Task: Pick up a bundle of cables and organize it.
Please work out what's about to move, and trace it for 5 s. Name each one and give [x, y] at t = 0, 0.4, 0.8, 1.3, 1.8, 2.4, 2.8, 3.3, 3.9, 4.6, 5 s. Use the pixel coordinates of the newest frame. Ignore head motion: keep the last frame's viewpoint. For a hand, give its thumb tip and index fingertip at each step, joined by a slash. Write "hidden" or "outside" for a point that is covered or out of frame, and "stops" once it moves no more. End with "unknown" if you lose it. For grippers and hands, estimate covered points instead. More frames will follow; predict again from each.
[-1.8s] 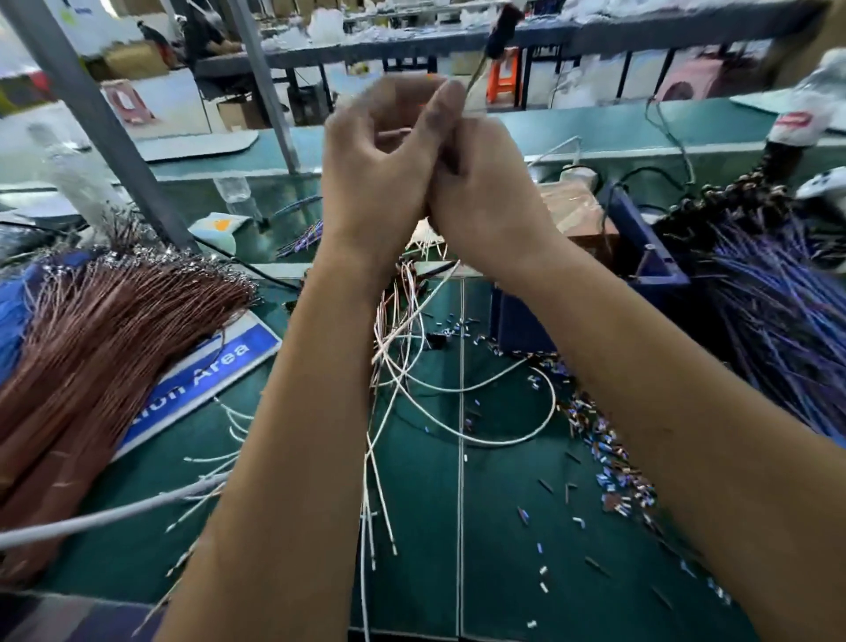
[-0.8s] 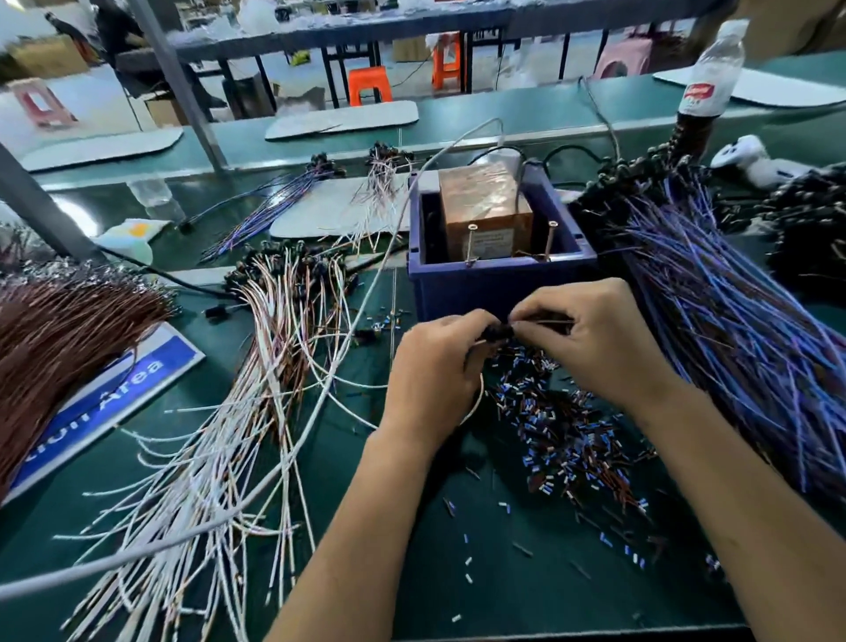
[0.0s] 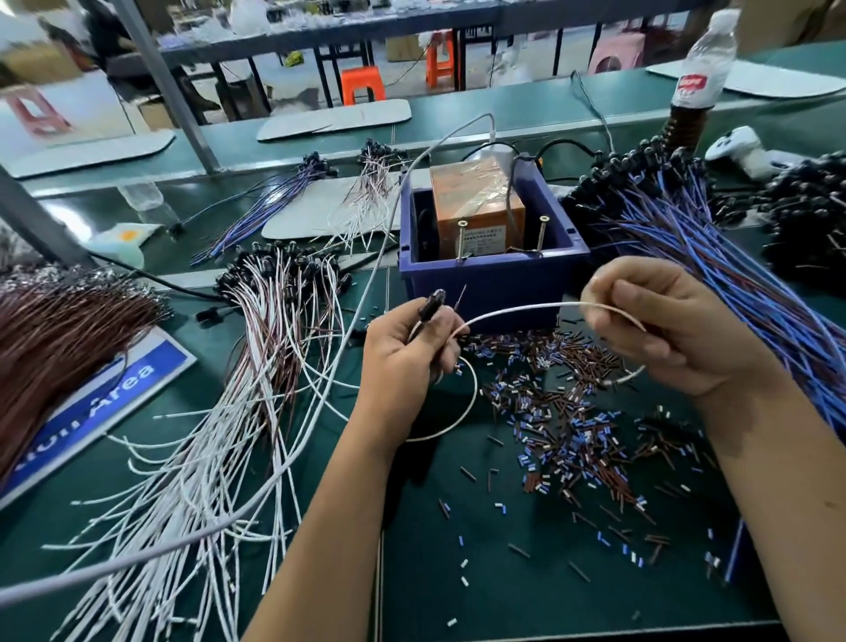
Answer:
white and brown cable with small black lamp: [529, 307] [517, 347] [485, 464] [491, 460] [522, 411] [517, 397] [512, 407] [517, 399] [522, 385] [509, 382] [514, 384]
left hand: [446, 309]/[461, 333] [454, 304]/[468, 327] [464, 309]/[470, 310] [491, 329]/[499, 344] [458, 314]/[486, 314] [420, 278]/[428, 286] [435, 272]/[447, 279] [442, 270]/[457, 276] [441, 271]/[449, 277] [445, 265]/[457, 269] [446, 263]/[460, 266]
right hand: [618, 293]/[589, 289] [660, 239]/[639, 261] [527, 358]/[561, 401] [548, 324]/[569, 374] [622, 255]/[626, 295] [593, 265]/[571, 288] [585, 276]/[564, 303] [598, 265]/[563, 277] [648, 231]/[609, 275] [581, 236]/[574, 235] [585, 236]/[584, 236]

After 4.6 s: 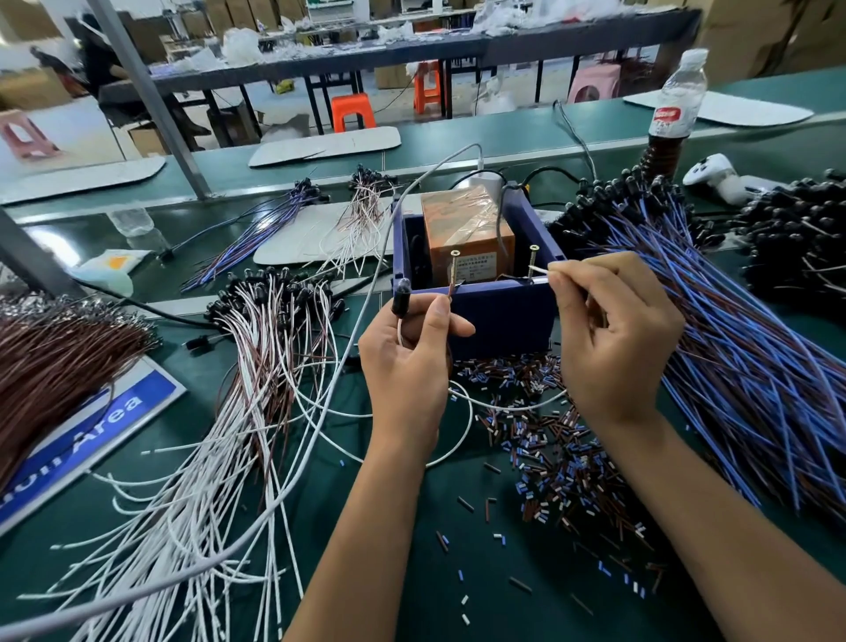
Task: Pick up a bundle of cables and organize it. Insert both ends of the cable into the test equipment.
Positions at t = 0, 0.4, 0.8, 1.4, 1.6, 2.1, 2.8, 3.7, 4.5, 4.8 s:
white and brown cable with small black lamp: [505, 409] [510, 411] [512, 419] outside outside outside outside hidden hidden hidden
white and brown cable with small black lamp: hidden hidden hidden hidden hidden hidden hidden hidden [313, 362] [325, 391]
left hand: [438, 293]/[451, 298] [439, 292]/[453, 296] [425, 307]/[433, 313] outside outside outside outside [268, 322]/[271, 327] [298, 322]/[298, 318] [320, 296]/[331, 288]
right hand: [570, 264]/[563, 263] [574, 264]/[573, 263] [599, 269]/[591, 273] outside outside outside outside [319, 361]/[346, 364] [306, 346]/[317, 356] [309, 352]/[299, 367]

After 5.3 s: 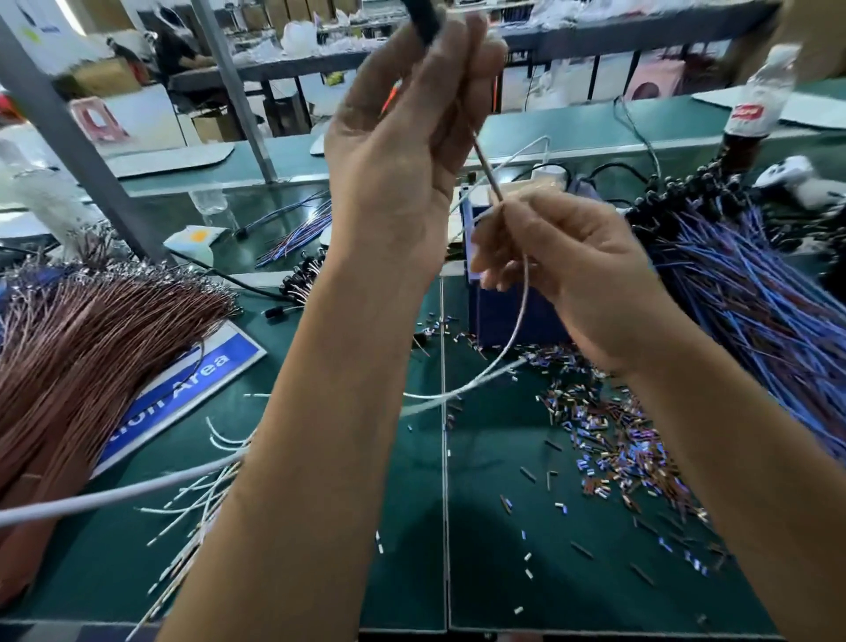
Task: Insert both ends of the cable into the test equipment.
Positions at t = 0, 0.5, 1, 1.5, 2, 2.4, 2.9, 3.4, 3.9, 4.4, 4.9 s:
white and brown cable with small black lamp: [525, 271] [611, 284] [635, 290] [615, 340] [611, 333] [615, 297] [609, 358] [581, 501] [586, 479] [588, 443] [574, 435]
left hand: [465, 74]/[469, 46] [520, 149]/[557, 137] [587, 233]/[577, 239] [582, 353]/[576, 349] [559, 343]/[555, 357] [538, 318]/[536, 321] [566, 326]/[569, 331] [586, 330]/[595, 342] [572, 316]/[573, 342] [537, 305]/[551, 307] [508, 299]/[521, 290]
right hand: [507, 210]/[478, 240] [615, 228]/[598, 238] [656, 270]/[657, 287] [585, 336]/[591, 342] [639, 297]/[639, 316] [720, 314]/[686, 286] [749, 286]/[712, 294] [615, 370]/[658, 414] [631, 326]/[644, 379] [663, 281]/[628, 304] [620, 295]/[598, 317]

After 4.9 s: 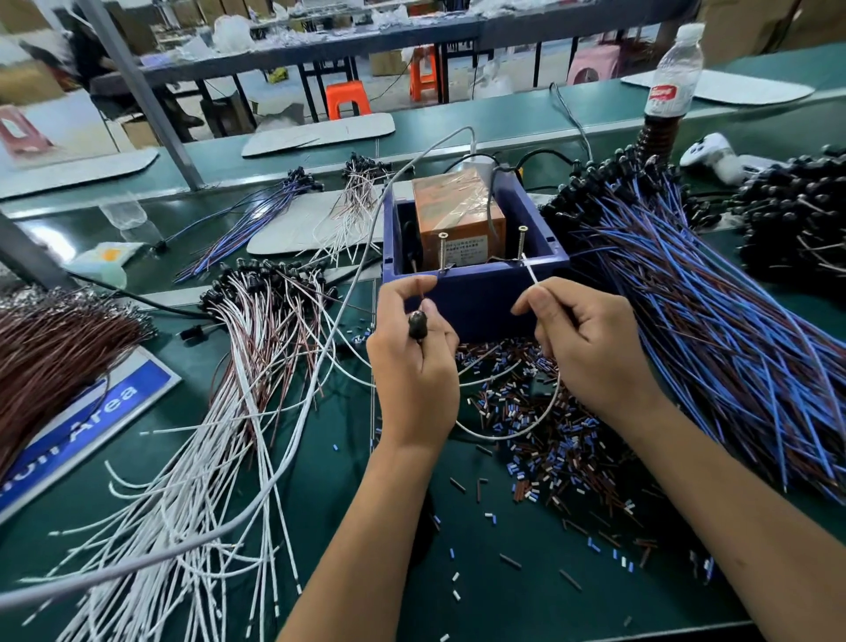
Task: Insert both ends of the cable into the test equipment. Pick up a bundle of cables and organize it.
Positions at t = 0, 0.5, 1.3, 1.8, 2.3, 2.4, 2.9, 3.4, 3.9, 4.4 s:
white and brown cable with small black lamp: [500, 438] [498, 432] [572, 413] outside outside outside outside hidden hidden hidden
left hand: [422, 301]/[436, 291] [421, 277]/[439, 302] [501, 242]/[512, 275] outside outside outside outside [802, 255]/[845, 228] [386, 349]/[401, 357] [258, 299]/[275, 304]
right hand: [537, 287]/[519, 312] [535, 289]/[516, 314] [658, 250]/[615, 278] outside outside outside outside outside [414, 355]/[421, 366] [333, 307]/[323, 301]

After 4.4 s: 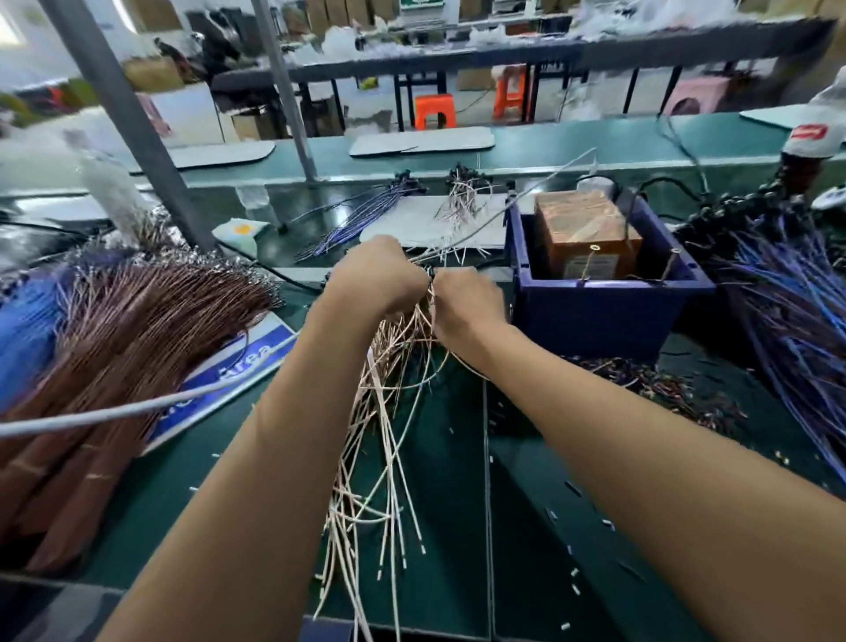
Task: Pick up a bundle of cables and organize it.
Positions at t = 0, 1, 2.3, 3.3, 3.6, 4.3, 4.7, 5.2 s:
white and brown cable with small black lamp: hidden [605, 299] [629, 366] [670, 329] [658, 439] [652, 427] [663, 416] [657, 395]
left hand: [398, 284]/[406, 291] [524, 241]/[542, 253] [595, 358]/[599, 381] [600, 331]/[618, 350] [616, 329]/[642, 340] [613, 318]/[626, 331] [613, 316]/[617, 336] [573, 300]/[607, 319]
right hand: [453, 301]/[442, 295] [622, 313]/[623, 324] [652, 364]/[656, 381] [830, 319]/[785, 304] [727, 368]/[751, 428] [709, 361]/[743, 417] [748, 342]/[781, 399] [742, 309]/[730, 361]

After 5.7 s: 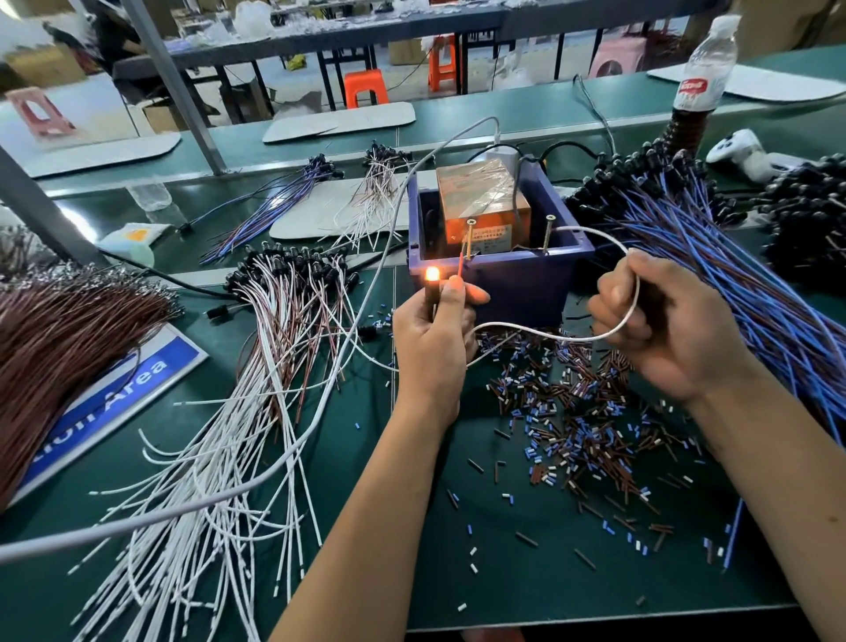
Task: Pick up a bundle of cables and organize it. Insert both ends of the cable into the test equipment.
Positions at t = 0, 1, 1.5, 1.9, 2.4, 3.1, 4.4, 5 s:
white and brown cable with small black lamp: [542, 334] [611, 371] outside outside outside outside hidden hidden
left hand: [457, 278]/[487, 298] [547, 288]/[574, 325] outside outside outside outside [275, 285]/[286, 293] [325, 287]/[321, 299]
right hand: [620, 262]/[617, 302] [642, 266]/[645, 311] outside outside outside outside [331, 312]/[337, 319] [336, 301]/[338, 302]

